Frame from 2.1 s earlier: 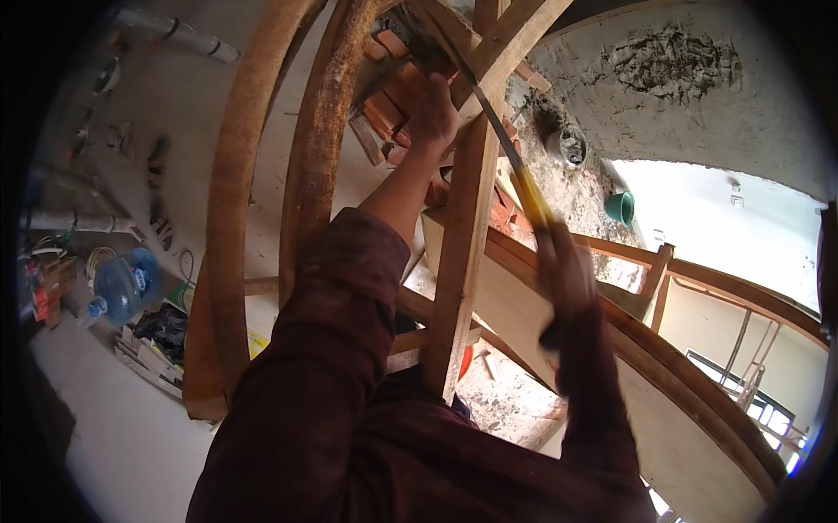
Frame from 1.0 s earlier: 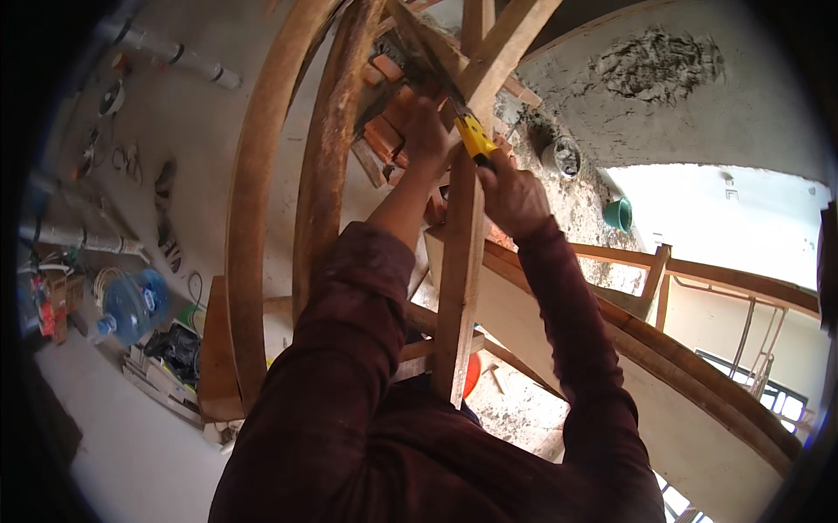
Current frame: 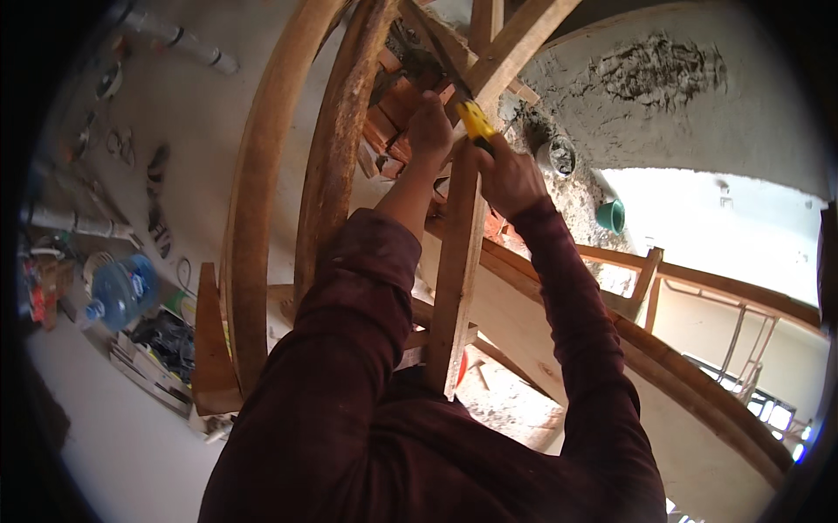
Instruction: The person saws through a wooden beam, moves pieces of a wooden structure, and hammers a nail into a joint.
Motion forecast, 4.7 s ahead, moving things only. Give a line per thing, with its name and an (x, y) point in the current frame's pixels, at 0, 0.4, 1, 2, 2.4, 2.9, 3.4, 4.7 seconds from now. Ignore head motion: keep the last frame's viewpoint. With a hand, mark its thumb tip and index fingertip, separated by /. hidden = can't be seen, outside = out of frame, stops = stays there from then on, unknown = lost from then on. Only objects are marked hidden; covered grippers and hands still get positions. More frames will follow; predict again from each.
hand saw with yellow handle: (465, 102) (501, 180) (472, 109) (444, 112) (458, 121) (483, 151) (487, 163) (461, 136)
straight wooden beam: (519, 39) (477, 52) (511, 48) (505, 8) (516, 18) (509, 13) (487, 32) (450, 70)
left hand: (442, 93)/(437, 97) (408, 88)/(416, 101) (428, 91)/(438, 102) (419, 111)/(414, 113) (419, 107)/(419, 114) (407, 94)/(418, 105) (401, 94)/(413, 111) (396, 87)/(406, 93)
right hand: (486, 155)/(489, 145) (518, 255)/(524, 236) (494, 165)/(500, 158) (470, 172)/(473, 164) (486, 188)/(487, 178) (507, 214)/(510, 207) (505, 227)/(504, 211) (513, 214)/(496, 194)

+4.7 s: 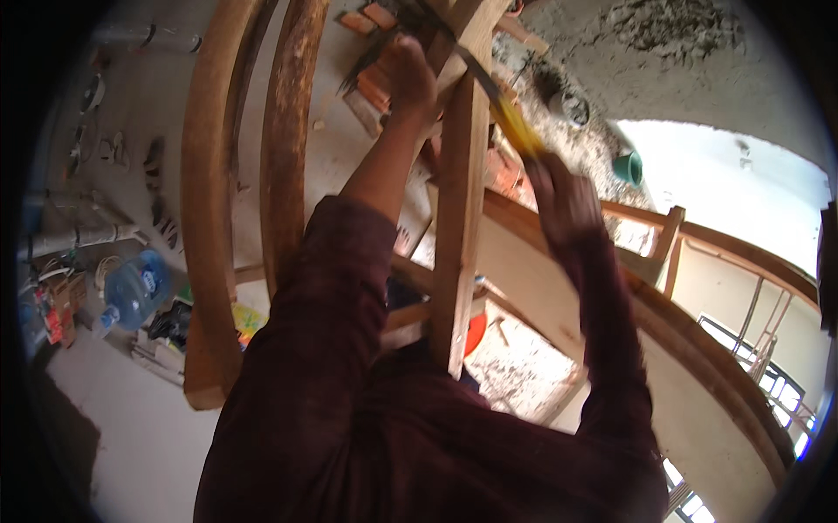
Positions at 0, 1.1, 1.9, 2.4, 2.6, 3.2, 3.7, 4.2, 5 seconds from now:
hand saw with yellow handle: (492, 94) (508, 114) (501, 91) (465, 45) (533, 179) (548, 178) (470, 54) (481, 48) (534, 138)
straight wooden beam: (477, 18) outside outside outside outside (502, 1) outside (525, 8) (521, 0)
left hand: (413, 37)/(425, 43) (411, 40)/(432, 52) (426, 34)/(440, 46) (452, 48)/(435, 35) (384, 41)/(406, 47) (416, 35)/(427, 46) (435, 41)/(422, 47) (439, 39)/(449, 46) (429, 38)/(445, 60)
right hand: (550, 187)/(533, 164) (546, 223)/(550, 205) (530, 188)/(538, 166) (521, 139)/(511, 112) (561, 278)/(569, 254) (576, 277)/(581, 252) (498, 126)/(517, 115) (516, 107)/(515, 90) (564, 239)/(563, 223)

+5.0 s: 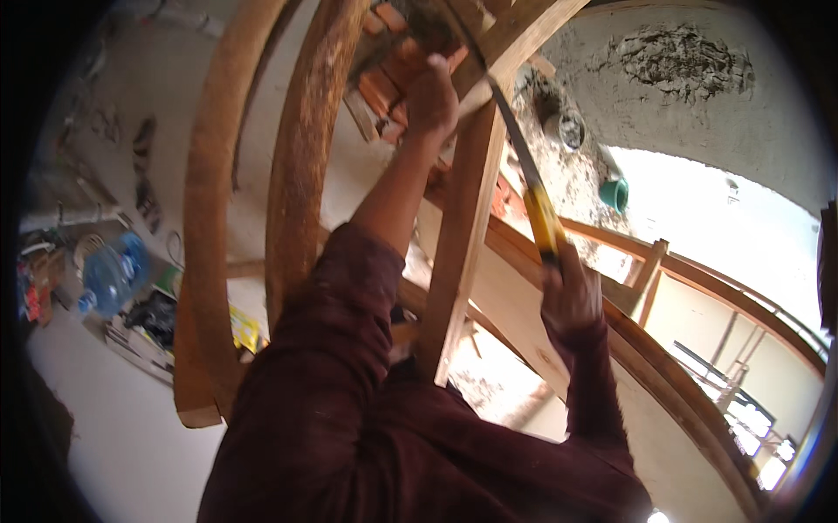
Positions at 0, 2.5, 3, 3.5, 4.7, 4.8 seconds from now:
hand saw with yellow handle: (528, 167) (458, 85) (458, 90) (446, 68) (466, 86) (492, 155)
straight wooden beam: (529, 26) hidden hidden hidden outside outside
right hand: (549, 267)/(548, 252) (503, 189)/(515, 162) (501, 194)/(508, 164) (454, 130)/(471, 106) (509, 187)/(507, 165) (532, 259)/(535, 235)

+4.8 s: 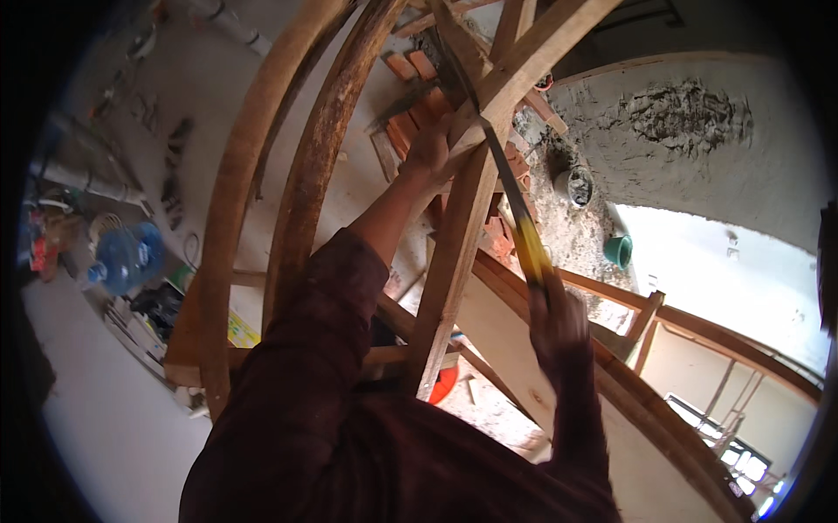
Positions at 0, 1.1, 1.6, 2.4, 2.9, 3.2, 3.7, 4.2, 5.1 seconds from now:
hand saw with yellow handle: (516, 207) (515, 204) (510, 201) (535, 206) (545, 249) (500, 147) (495, 125) (495, 137) (521, 242)
straight wooden beam: (540, 50) (519, 37) (521, 51) (544, 71) (540, 67) (519, 65) (532, 63) (540, 58) (498, 72)
left hand: (462, 118)/(468, 128) (463, 124)/(464, 114) (444, 111)/(456, 107) (462, 127)/(469, 124) (453, 122)/(464, 122) (471, 125)/(475, 113) (480, 143)/(479, 118) (458, 125)/(460, 120) outside
right hand: (537, 300)/(542, 279) (541, 284)/(546, 260) (522, 295)/(532, 272) (555, 286)/(559, 268) (557, 334)/(564, 310) (527, 236)/(526, 217) (515, 194)/(524, 173) (508, 206)/(520, 180) (534, 332)/(543, 309)

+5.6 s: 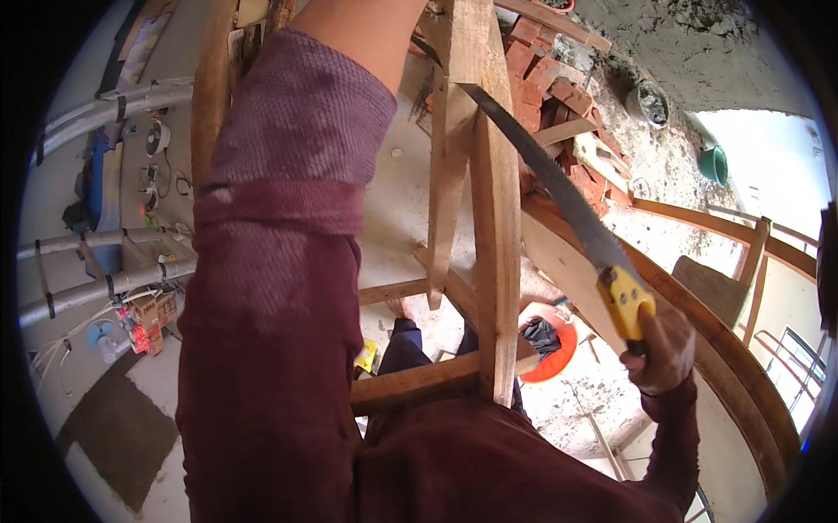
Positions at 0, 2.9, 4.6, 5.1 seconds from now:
hand saw with yellow handle: (583, 222) (492, 106) (477, 84) (465, 87)
straight wooden beam: (469, 34) (433, 26) (463, 18) (435, 26)
right hand: (624, 333)/(630, 298) (561, 198)/(561, 169) (544, 143)/(543, 110) (546, 176)/(546, 136)

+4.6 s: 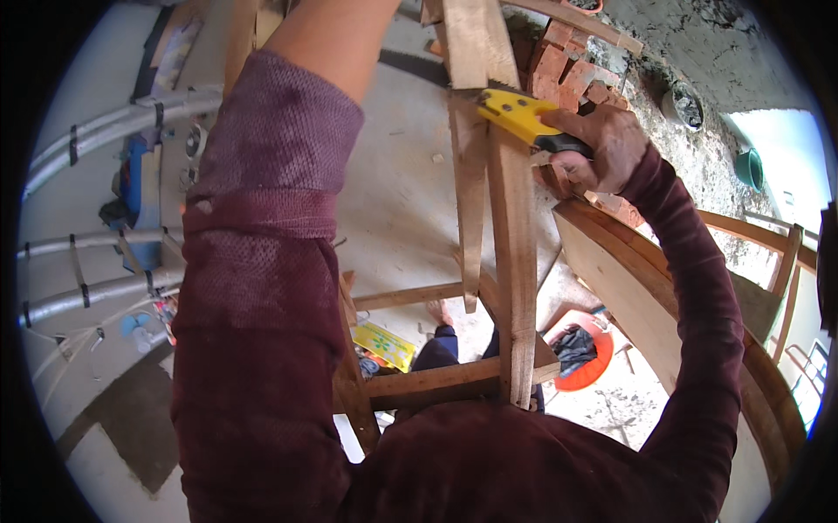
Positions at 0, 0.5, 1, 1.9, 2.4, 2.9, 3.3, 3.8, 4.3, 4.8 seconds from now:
hand saw with yellow handle: (487, 102) (476, 107) (490, 132) (514, 125) (552, 169) (568, 195) (558, 180) (546, 155) (493, 123) (479, 105)
straight wooden beam: (465, 37) (441, 46) (351, 17) (407, 10) (438, 43) (444, 27) (430, 9) (441, 22) (428, 14) (439, 14)
right hand: (558, 155)/(554, 122) (562, 189)/(560, 148) (558, 204)/(554, 169) (578, 205)/(582, 173) (606, 274)/(622, 229) (626, 290)/(629, 258) (623, 278)/(626, 250) (613, 243)/(618, 209) (569, 198)/(575, 168) (555, 176)/(562, 146)

